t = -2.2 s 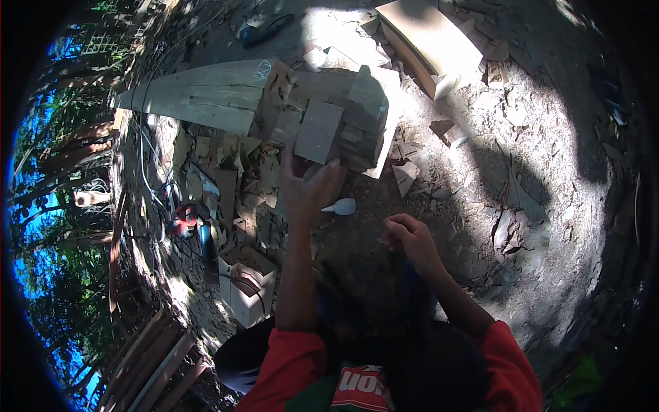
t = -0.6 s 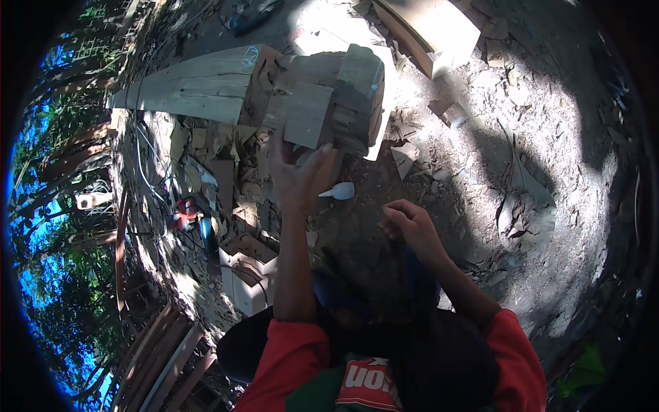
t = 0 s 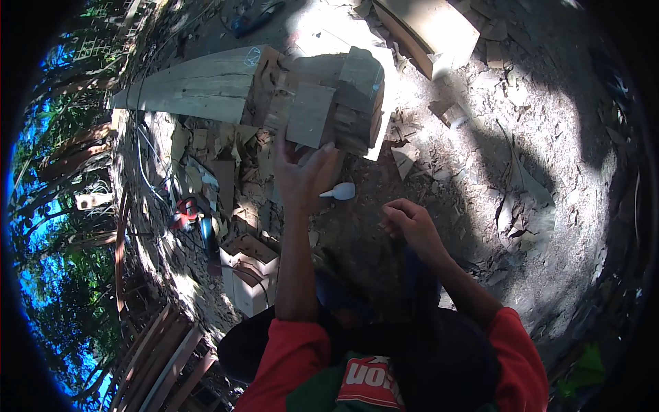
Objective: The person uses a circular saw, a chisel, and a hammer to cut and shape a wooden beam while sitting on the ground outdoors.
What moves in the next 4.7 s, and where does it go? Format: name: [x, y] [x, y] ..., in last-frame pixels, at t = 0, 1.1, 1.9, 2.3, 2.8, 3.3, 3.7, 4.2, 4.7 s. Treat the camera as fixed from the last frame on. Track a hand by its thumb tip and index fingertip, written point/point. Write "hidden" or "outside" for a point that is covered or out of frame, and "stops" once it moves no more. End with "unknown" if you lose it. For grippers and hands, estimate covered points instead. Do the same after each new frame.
small wooden block: [311, 116] [337, 149] [403, 143] [420, 150] [438, 153] [430, 151] [420, 153] [404, 147] [404, 136]
left hand: [329, 146]/[297, 121] [354, 189]/[312, 152] [412, 183]/[369, 145] [420, 200]/[376, 160] [420, 199]/[387, 168] [418, 193]/[383, 163] [415, 195]/[386, 167] [362, 178]/[337, 160] [387, 95]/[356, 62]
right hand: [389, 209]/[384, 211] [372, 192]/[380, 161] [413, 162]/[418, 134] [429, 167]/[438, 141] [450, 173]/[459, 156] [449, 164]/[449, 148] [426, 168]/[435, 139] [412, 168]/[424, 141] [413, 152]/[417, 127]

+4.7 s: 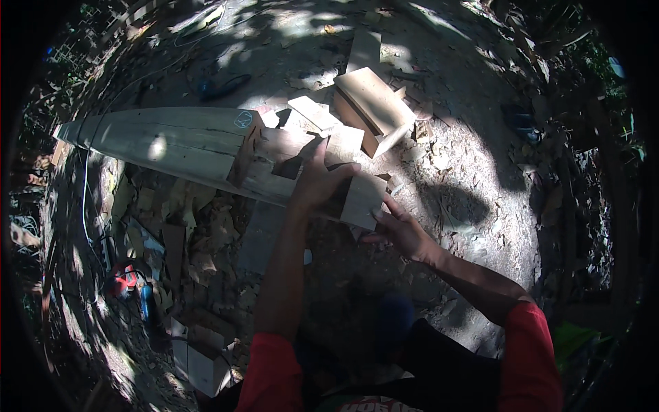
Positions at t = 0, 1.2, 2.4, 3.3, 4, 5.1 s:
small wooden block: [364, 201] [350, 193] [350, 205] [324, 207] [326, 206] [351, 197]
left hand: [358, 167]/[326, 140] [362, 204]/[319, 150] [354, 191]/[312, 154] [288, 158]/[259, 142] [296, 155]/[264, 142] [369, 193]/[308, 140]
right hand: [376, 211]/[372, 194] [347, 219]/[349, 189] [353, 229]/[358, 198] [363, 227]/[368, 194] [363, 226]/[366, 195] [364, 230]/[361, 196]

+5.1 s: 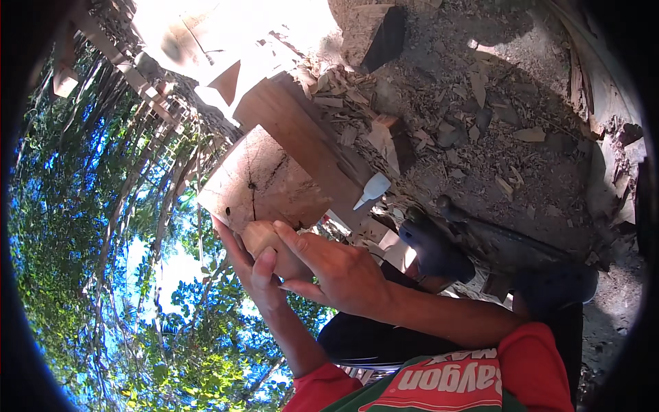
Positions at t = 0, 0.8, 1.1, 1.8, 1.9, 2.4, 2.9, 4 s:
small wooden block: [273, 247] [283, 261] [280, 261] [283, 255] stops
black pen: hidden hidden hidden [380, 227] [347, 228] [315, 227] [318, 229] [297, 212]
left hand: [268, 254]/[221, 217] [264, 267]/[225, 237] [261, 265]/[223, 235] [267, 261]/[226, 227] [268, 261]/[226, 226] [269, 260]/[224, 222] [270, 263]/[223, 225] [272, 258]/[224, 219]
right hand: [296, 286]/[287, 221] [585, 295]/[593, 228] unknown

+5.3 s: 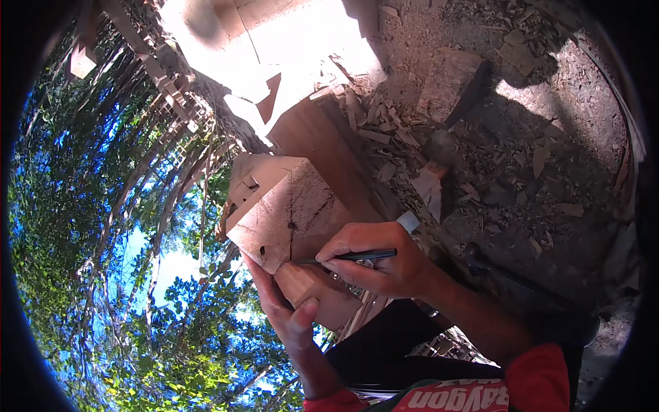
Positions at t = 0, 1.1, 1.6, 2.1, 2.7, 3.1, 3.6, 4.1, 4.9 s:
small wooden block: [317, 295] [335, 271] [360, 294] [395, 232] [377, 237] stops
wide chisel with yellow and black handle: hidden hidden hidden [466, 264] [454, 256] [392, 273] [313, 307] [393, 362] [501, 322]
claw hammer with dark handle: [514, 278] [514, 278] [514, 278] [514, 278] [514, 278] [535, 249] [474, 289] [503, 279] [542, 261]
left hand: [312, 305]/[250, 247] [336, 266]/[268, 216] [357, 288]/[351, 262] [378, 230]/[386, 218] [449, 260]/[457, 250] [384, 270]/[396, 269] [320, 314]/[325, 295] [414, 388]/[409, 360] [497, 339]/[501, 328]

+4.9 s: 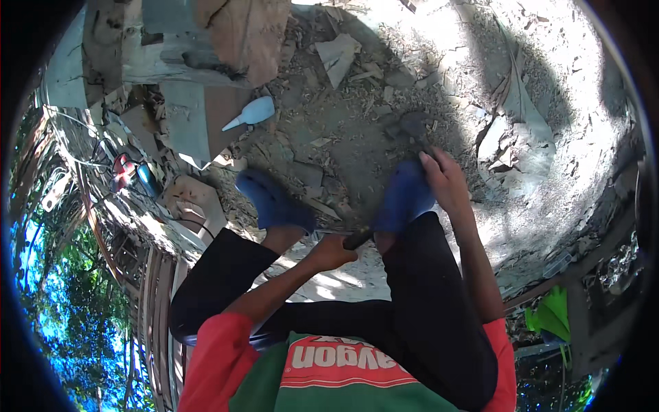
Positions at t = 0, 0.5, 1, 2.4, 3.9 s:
wide chisel with yellow and black handle: [350, 242] [329, 234] [446, 205] [398, 109] [400, 86]
claw hammer with dark handle: [424, 147] [427, 147] [425, 128] hidden [527, 261]
left hand: [355, 257]/[350, 249] [345, 249]/[338, 232] [472, 265]/[456, 200] [454, 177]/[448, 108] [437, 129]/[455, 98]
right hand: [424, 156]/[424, 154] [424, 156]/[424, 156] [431, 146]/[430, 147] [442, 150]/[435, 147] [550, 252]/[518, 245]

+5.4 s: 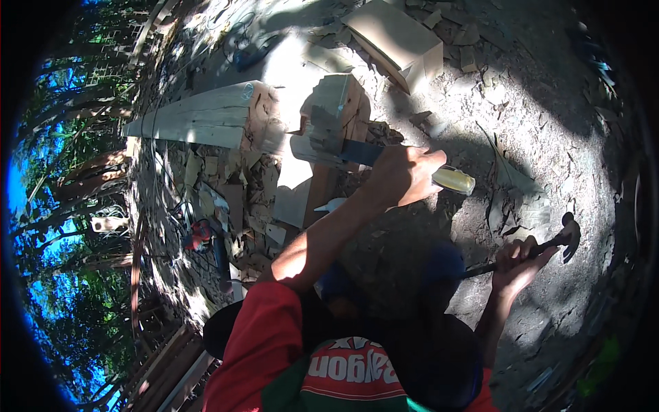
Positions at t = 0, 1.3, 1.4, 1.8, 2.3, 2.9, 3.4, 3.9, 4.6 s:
wide chisel with yellow and black handle: [409, 167] [402, 189] [368, 196] [340, 231] [415, 189] [411, 185] [398, 186] [395, 196] [367, 179]
claw hammer with dark handle: [522, 255] [511, 234] [512, 236] [505, 225] [512, 232] [510, 234] [483, 237] [470, 228] [437, 216]
left hand: [437, 187]/[434, 165] [417, 208]/[420, 184] [385, 213]/[386, 193] [363, 244]/[359, 223] [439, 212]/[444, 187] [433, 209]/[437, 181] [422, 205]/[419, 185] [416, 210]/[416, 192] [382, 196]/[380, 178]
right hand: [550, 244]/[522, 255] [525, 229]/[500, 240] [524, 229]/[500, 240] [516, 221]/[492, 236] [523, 229]/[497, 239] [530, 228]/[499, 243] [487, 249]/[470, 250] [464, 253]/[455, 246] [436, 234]/[429, 238]

